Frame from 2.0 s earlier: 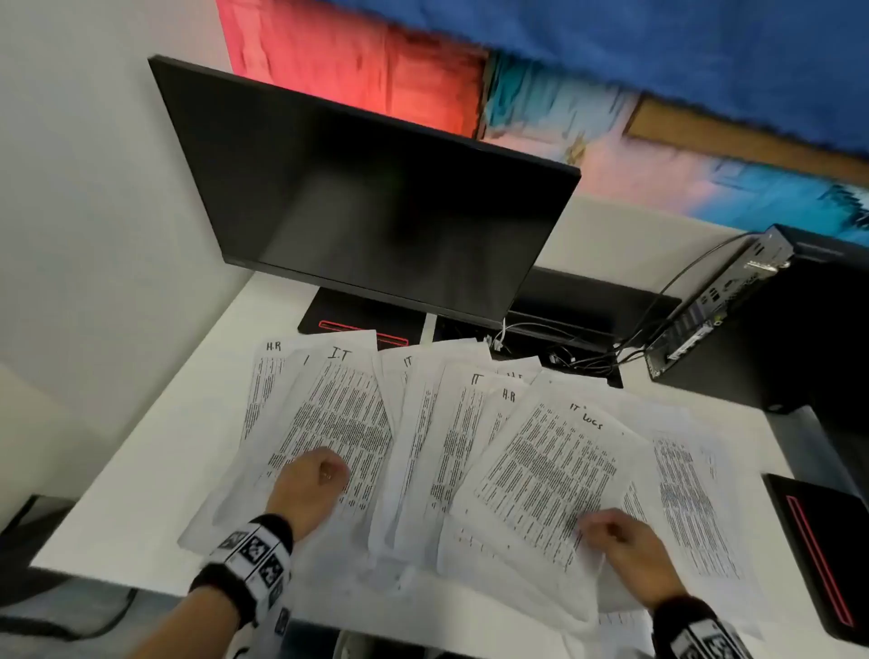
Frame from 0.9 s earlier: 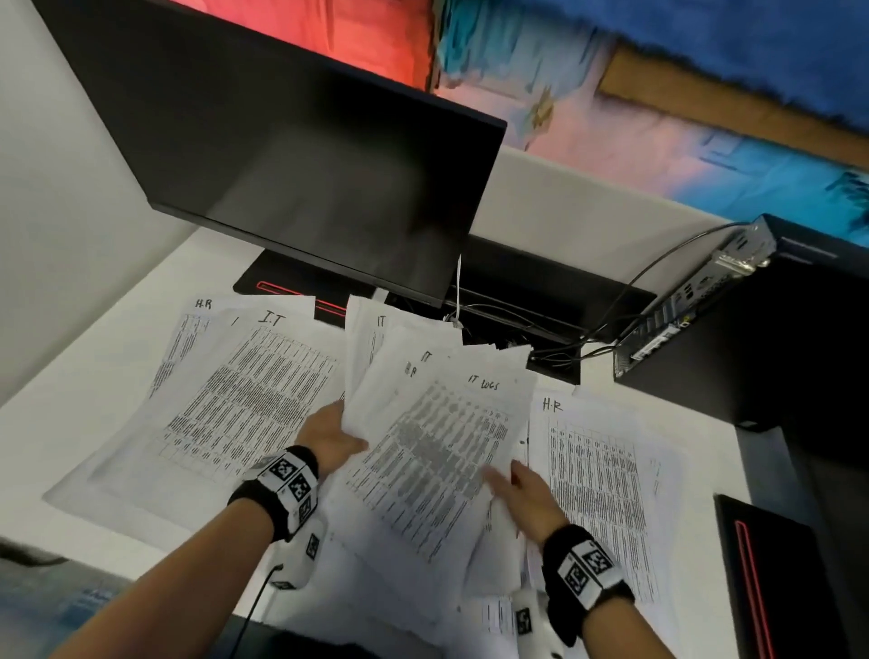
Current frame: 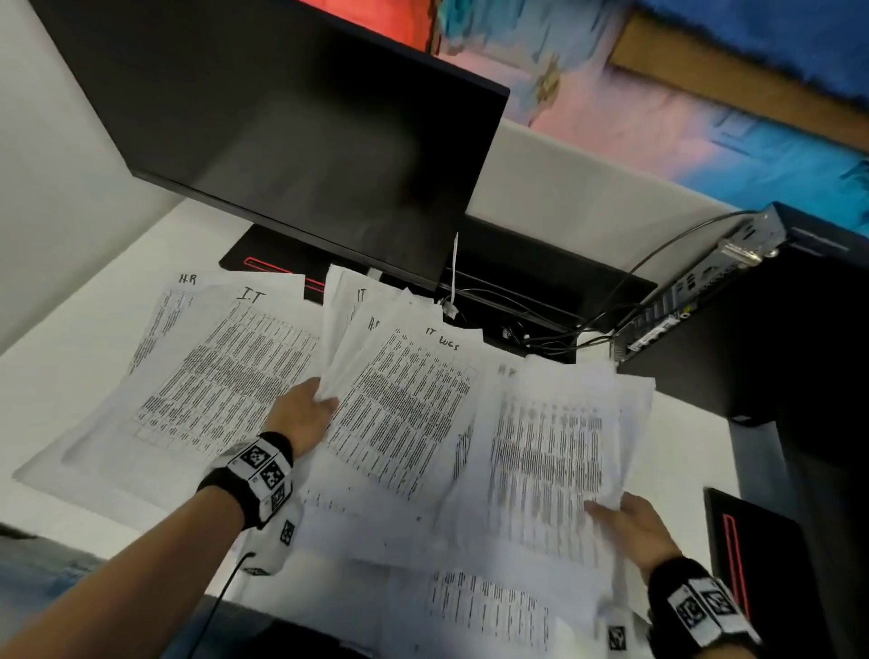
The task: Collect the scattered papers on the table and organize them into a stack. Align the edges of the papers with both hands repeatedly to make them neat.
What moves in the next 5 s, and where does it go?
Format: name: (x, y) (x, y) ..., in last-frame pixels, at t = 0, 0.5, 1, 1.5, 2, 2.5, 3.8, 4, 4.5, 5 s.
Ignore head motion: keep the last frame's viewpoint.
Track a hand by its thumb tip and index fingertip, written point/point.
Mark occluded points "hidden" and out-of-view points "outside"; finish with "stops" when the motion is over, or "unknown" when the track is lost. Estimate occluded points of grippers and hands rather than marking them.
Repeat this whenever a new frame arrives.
stack of printed papers: (407, 428) (390, 425) (386, 417) (384, 443) (388, 433) (413, 428) (498, 292) (470, 249) (417, 286) (433, 289)
left hand: (335, 396)/(331, 394) (335, 420)/(325, 398) (342, 427)/(339, 399) (236, 366)/(194, 343) (284, 388)/(260, 347) (230, 315)/(242, 295) (429, 329)/(415, 279) (364, 272)/(332, 216) (338, 256)/(337, 230) (264, 250)/(289, 246)
right hand: (585, 503)/(585, 506) (574, 483)/(584, 486) (541, 414)/(546, 404) (464, 455)/(530, 466) (470, 463)/(479, 455) (495, 475)/(500, 470) (507, 372)/(530, 332) (492, 350)/(526, 306) (464, 357)/(495, 320) (516, 350)/(523, 329)

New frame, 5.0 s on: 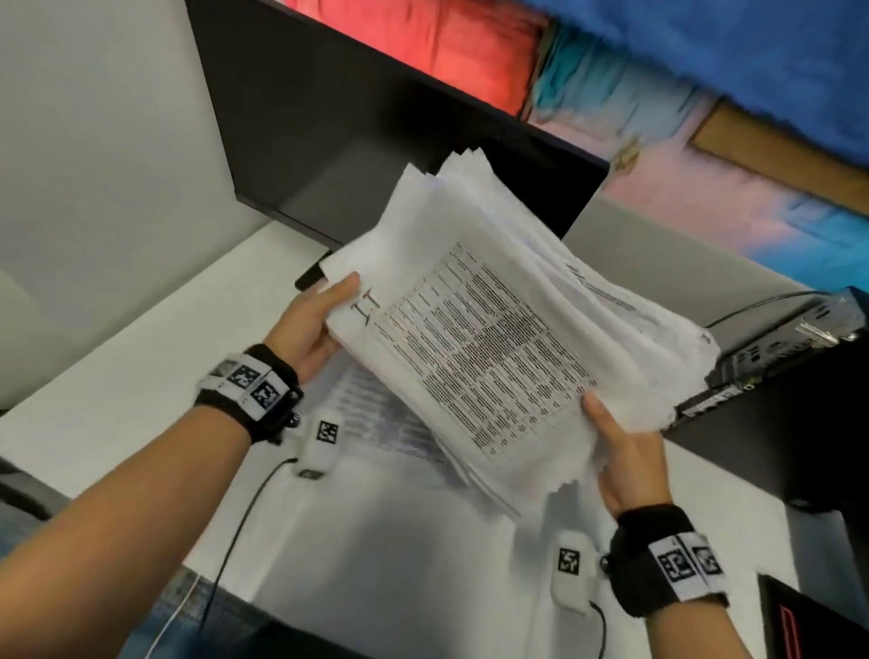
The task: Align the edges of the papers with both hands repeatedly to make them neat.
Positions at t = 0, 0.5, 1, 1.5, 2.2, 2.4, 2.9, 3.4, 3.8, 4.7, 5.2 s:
stack of printed papers: (509, 333) (516, 349) (507, 412) (491, 405) (538, 397) (547, 412) (551, 346) (496, 371) (490, 367) (490, 370) (492, 354)
left hand: (373, 282)/(383, 279) (392, 331)/(387, 302) (313, 368)/(322, 344) (442, 365)/(431, 383) (431, 400)/(426, 319) (422, 380)/(423, 327) (422, 307)/(424, 285) (412, 334)/(403, 320) (419, 323)/(404, 296) (409, 335)/(406, 323) (411, 316)/(394, 294)
right hand: (590, 402)/(592, 381) (600, 400)/(613, 372) (610, 422)/(604, 385) (585, 397)/(595, 359) (614, 409)/(607, 401) (620, 417)/(611, 408) (634, 396)/(644, 367) (567, 415)/(582, 410) (563, 408)/(585, 381) (640, 368)/(617, 363) (569, 391)/(599, 368)

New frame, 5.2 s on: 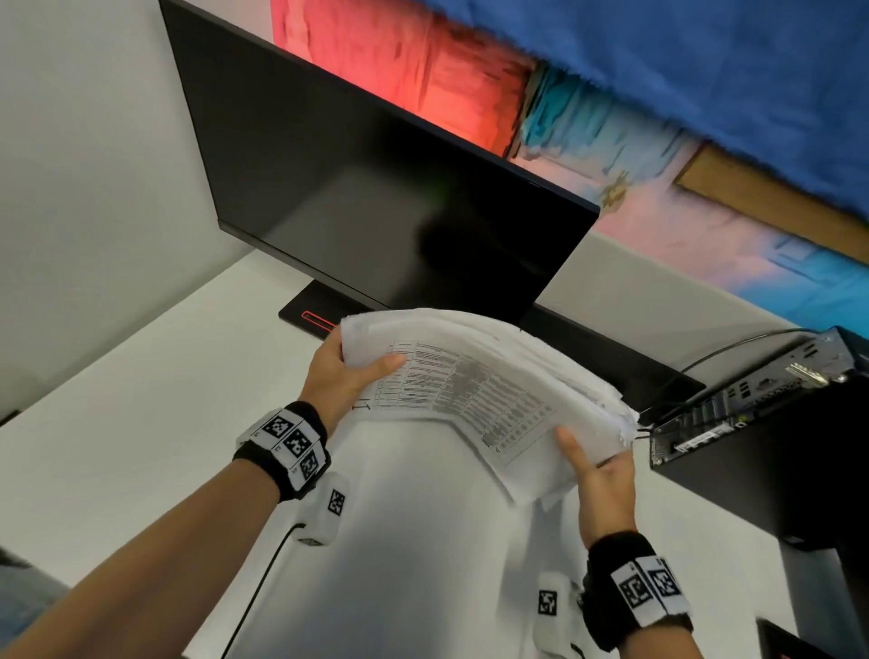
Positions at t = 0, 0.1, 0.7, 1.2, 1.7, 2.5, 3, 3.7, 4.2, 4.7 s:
stack of printed papers: (482, 394) (470, 404) (466, 389) (454, 380) (466, 380) (460, 407) (455, 409) (482, 364) (461, 413) (473, 407)
left hand: (398, 356)/(381, 331) (394, 341)/(367, 321) (371, 298)/(371, 317) (387, 345)/(385, 339) (367, 336)/(371, 324) (375, 353)/(379, 354) (367, 345)/(372, 344) (398, 278)/(404, 272) (387, 384)/(374, 362) (392, 357)/(384, 342)
right hand: (561, 433)/(591, 408) (552, 438)/(581, 411) (598, 397)/(594, 393) (509, 421)/(559, 373) (549, 435)/(561, 412) (558, 487)/(565, 495) (516, 525)/(537, 442) (549, 444)/(560, 438) (531, 475)/(544, 456) (534, 449)/(543, 427)

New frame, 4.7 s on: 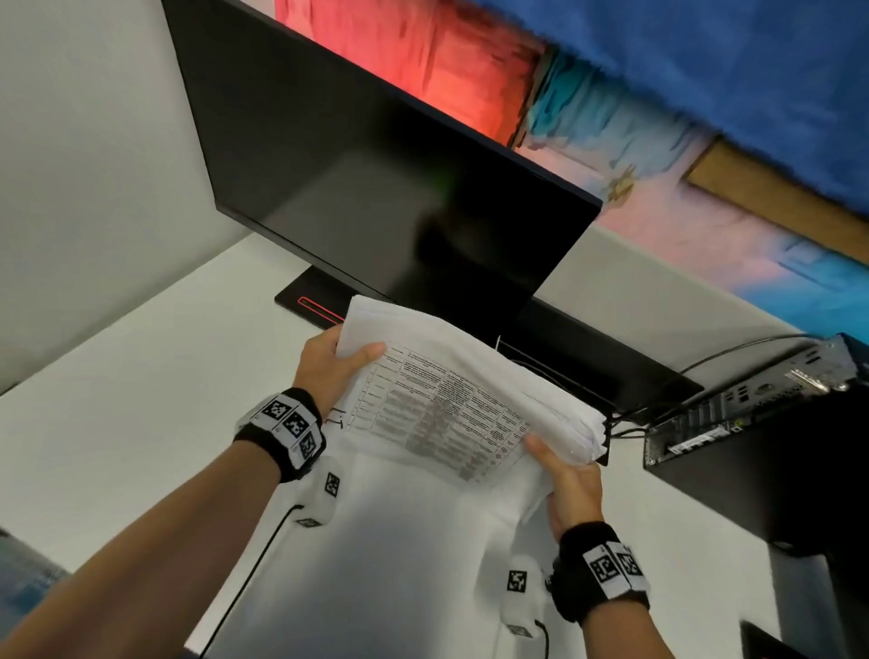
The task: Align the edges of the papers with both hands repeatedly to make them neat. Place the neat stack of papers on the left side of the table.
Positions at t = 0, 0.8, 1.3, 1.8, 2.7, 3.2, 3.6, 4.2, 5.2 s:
stack of printed papers: (464, 401) (479, 359) (565, 385) (563, 429) (586, 343) (502, 371) (512, 372) (479, 359) (472, 424)
left hand: (384, 347)/(378, 332) (520, 294)/(475, 295) (408, 494)/(397, 454) (396, 454)/(388, 469) (470, 358)/(469, 324) (464, 355)/(434, 312) (475, 345)/(450, 309) (393, 302)/(415, 297) (405, 387)/(373, 343)
right hand: (524, 446)/(534, 424) (515, 385)/(543, 331) (600, 419)/(609, 394) (592, 461)/(599, 442) (593, 424)/(599, 397) (531, 408)/(560, 382) (527, 407)/(556, 375) (576, 438)/(559, 423) (537, 476)/(545, 455)

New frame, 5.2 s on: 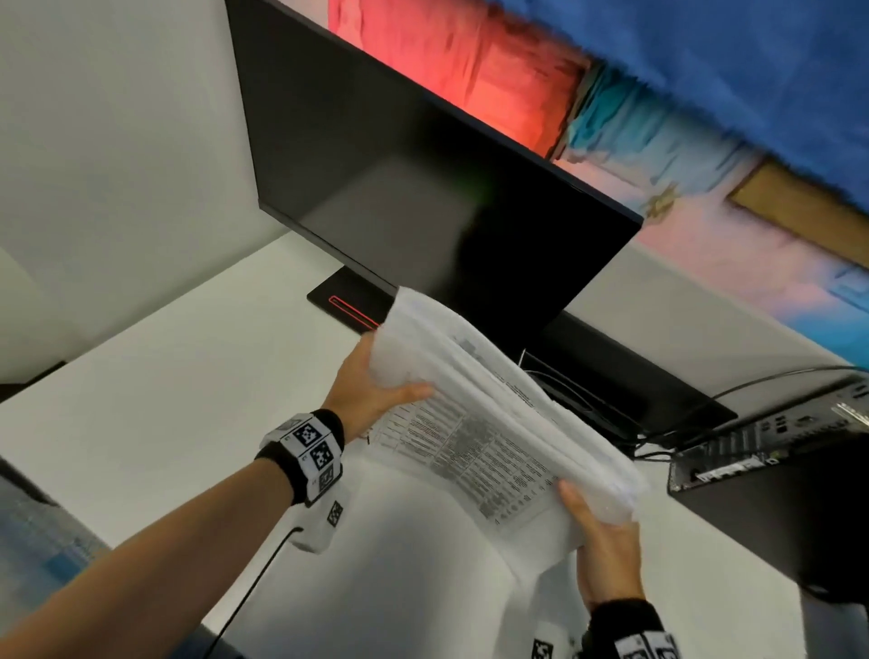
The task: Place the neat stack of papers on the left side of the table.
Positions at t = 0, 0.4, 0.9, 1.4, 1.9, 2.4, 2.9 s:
stack of printed papers: (496, 432) (485, 431) (487, 421) (498, 416) (460, 373) (333, 324) (229, 385)
left hand: (432, 390)/(402, 344) (424, 393)/(398, 364) (409, 314)/(400, 334) (423, 358)/(399, 351) (408, 295)/(400, 310) (275, 229)/(230, 186) (172, 346)/(174, 354)
right hand: (559, 491)/(568, 470) (537, 490)/(563, 474) (581, 473)/(611, 426) (557, 458)/(569, 435) (517, 429)/(589, 356) (401, 338)/(394, 328) (323, 418)/(331, 413)

